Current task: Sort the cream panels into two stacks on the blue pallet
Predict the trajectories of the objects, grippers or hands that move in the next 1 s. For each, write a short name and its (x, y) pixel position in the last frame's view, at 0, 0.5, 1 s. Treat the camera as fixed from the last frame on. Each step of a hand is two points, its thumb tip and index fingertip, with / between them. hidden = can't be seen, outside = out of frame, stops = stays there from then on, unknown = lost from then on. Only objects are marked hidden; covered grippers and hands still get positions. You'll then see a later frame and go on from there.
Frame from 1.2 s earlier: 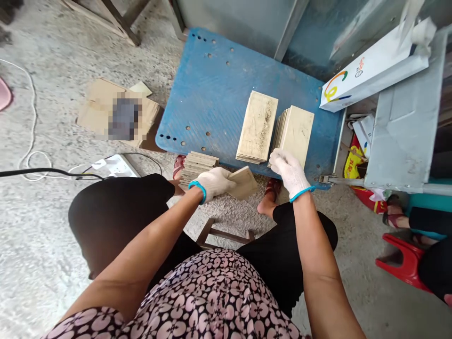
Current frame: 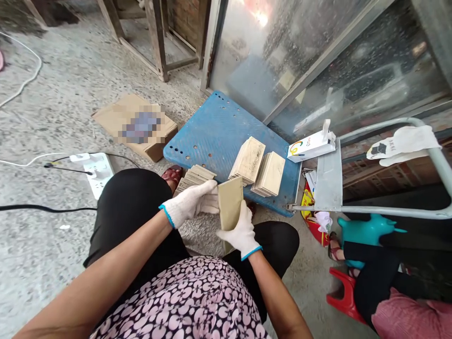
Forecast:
cream rectangular panel: (230, 203) (259, 170) (252, 160)
left hand: (220, 184)/(222, 194) (222, 212)/(222, 212) (222, 218)/(222, 214)
right hand: (218, 233)/(243, 201) (249, 170)/(265, 167) (245, 160)/(256, 162)

